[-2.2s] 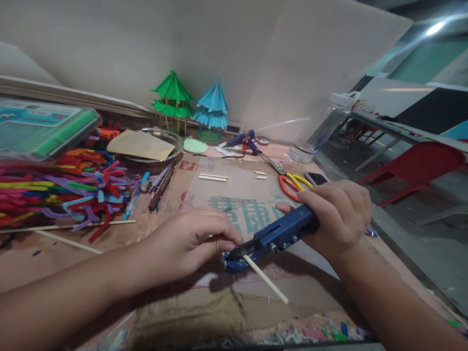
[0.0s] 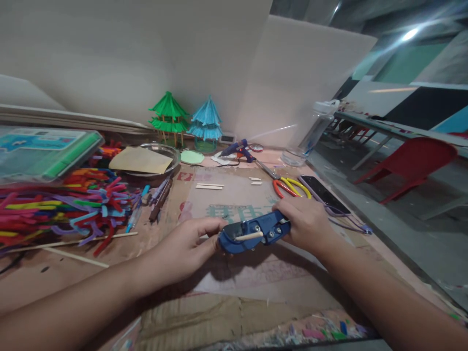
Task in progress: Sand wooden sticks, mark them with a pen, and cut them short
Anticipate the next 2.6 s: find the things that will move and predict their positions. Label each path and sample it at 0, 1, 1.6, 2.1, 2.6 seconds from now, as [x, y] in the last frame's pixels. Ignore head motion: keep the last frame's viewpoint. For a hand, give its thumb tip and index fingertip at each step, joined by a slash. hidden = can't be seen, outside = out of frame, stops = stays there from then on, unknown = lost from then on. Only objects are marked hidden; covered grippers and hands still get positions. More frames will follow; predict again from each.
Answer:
blue cutting pliers: [254, 232] [264, 210] [294, 173] [279, 184] [286, 181]
long wooden stick: [249, 236] hidden hidden hidden [320, 312]
left hand: [234, 237]/[230, 254] [217, 210]/[216, 216] [241, 167]/[240, 169] [245, 179]/[236, 180] [202, 193]/[202, 198]
right hand: [275, 215]/[273, 218] [283, 203]/[276, 195] [298, 185]/[294, 168] [297, 190]/[289, 173] [293, 190]/[288, 174]

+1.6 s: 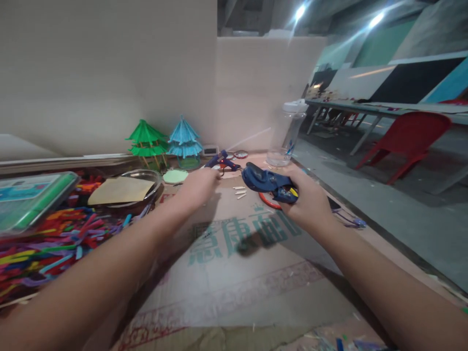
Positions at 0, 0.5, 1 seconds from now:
blue cutting pliers: [269, 182] [257, 196] [263, 192]
left hand: [221, 183]/[222, 184] [225, 194]/[217, 196] [184, 216]/[186, 220]

